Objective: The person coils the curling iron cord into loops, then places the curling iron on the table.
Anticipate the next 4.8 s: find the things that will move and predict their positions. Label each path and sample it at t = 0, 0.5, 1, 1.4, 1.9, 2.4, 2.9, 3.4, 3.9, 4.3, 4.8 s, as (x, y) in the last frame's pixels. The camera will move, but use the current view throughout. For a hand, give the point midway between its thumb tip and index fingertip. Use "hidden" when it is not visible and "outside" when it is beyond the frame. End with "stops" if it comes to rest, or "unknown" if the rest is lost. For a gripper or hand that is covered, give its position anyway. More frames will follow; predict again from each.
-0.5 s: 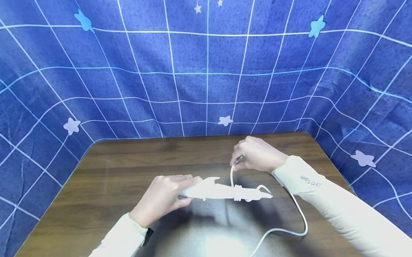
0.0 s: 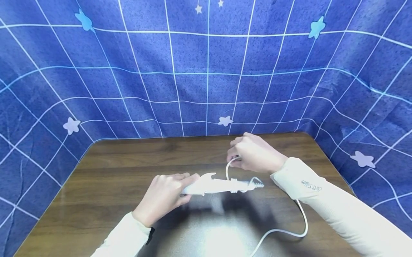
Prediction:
white curling iron with cord: (218, 186) (213, 172) (211, 162) (208, 155) (207, 152) (209, 151) (213, 159) (217, 171) (219, 182) (217, 180) (213, 170)
left hand: (188, 186) (185, 178) (183, 171) (180, 167) (181, 165) (183, 164) (185, 169) (186, 176) (188, 182) (186, 181) (184, 174)
right hand: (226, 165) (223, 161) (223, 160) (223, 166) (227, 178) (228, 181) (227, 179) (232, 169) (229, 164) (227, 161) (225, 160)

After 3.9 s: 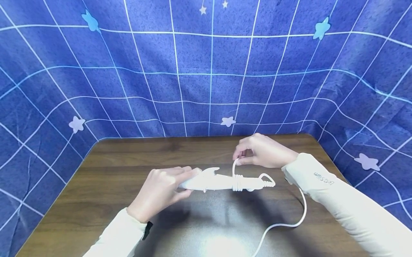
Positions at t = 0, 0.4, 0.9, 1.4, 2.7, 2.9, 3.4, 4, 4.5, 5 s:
white curling iron with cord: (221, 182) (219, 180) (215, 170) (211, 161) (213, 160) (216, 161) (219, 169) (218, 187) (212, 188) (211, 178)
left hand: (190, 181) (189, 180) (186, 173) (181, 170) (186, 169) (187, 171) (189, 174) (189, 183) (186, 182) (181, 175)
right hand: (231, 164) (230, 161) (228, 160) (222, 163) (224, 194) (224, 190) (227, 176) (226, 171) (227, 170) (226, 166)

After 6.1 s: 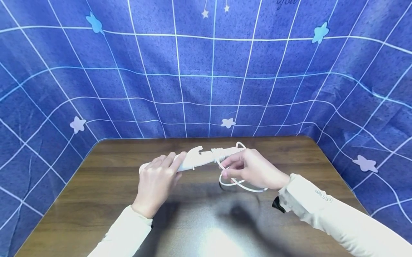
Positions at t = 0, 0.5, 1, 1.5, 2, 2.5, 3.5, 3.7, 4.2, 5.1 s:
white curling iron with cord: (207, 157) (212, 155) (214, 155) (212, 152) (218, 165) (221, 183) (215, 176) (214, 170) (211, 157) (211, 150)
left hand: (175, 162) (181, 161) (185, 162) (183, 160) (187, 167) (190, 177) (185, 175) (184, 170) (181, 163) (183, 159)
right hand: (217, 174) (218, 179) (218, 187) (219, 198) (226, 179) (228, 162) (224, 162) (223, 163) (221, 166) (222, 181)

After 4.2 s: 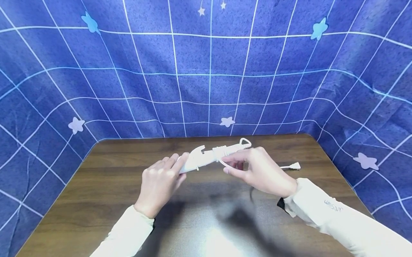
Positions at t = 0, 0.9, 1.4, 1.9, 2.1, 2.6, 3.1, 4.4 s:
white curling iron with cord: (209, 156) (209, 150) (214, 153) (220, 168) (221, 173) (223, 192) (220, 184) (212, 162)
left hand: (179, 163) (181, 159) (185, 161) (189, 168) (188, 171) (194, 181) (189, 180) (183, 168)
right hand: (219, 166) (220, 180) (224, 187) (227, 174) (226, 168) (228, 159) (229, 159) (219, 182)

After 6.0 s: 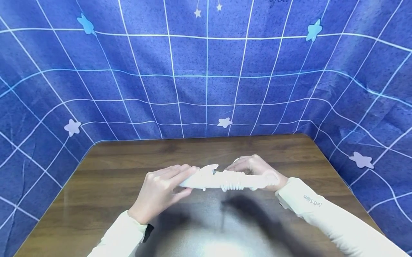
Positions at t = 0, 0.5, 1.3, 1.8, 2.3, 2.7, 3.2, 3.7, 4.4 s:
white curling iron with cord: (219, 180) (219, 194) (215, 184) (213, 176) (211, 162) (209, 156) (207, 150) (207, 152) (220, 181)
left hand: (189, 178) (190, 186) (186, 180) (183, 175) (182, 167) (180, 163) (178, 160) (177, 162) (188, 178)

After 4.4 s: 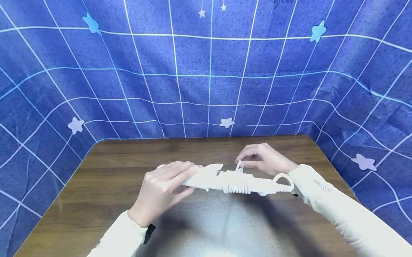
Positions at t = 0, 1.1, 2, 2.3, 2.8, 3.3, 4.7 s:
white curling iron with cord: (222, 181) (217, 182) (215, 163) (216, 160) (221, 164) (230, 189) (223, 188)
left hand: (190, 177) (187, 179) (186, 169) (187, 168) (192, 170) (201, 183) (195, 186)
right hand: (234, 164) (229, 158) (222, 187) (225, 193) (228, 198) (235, 183) (230, 170)

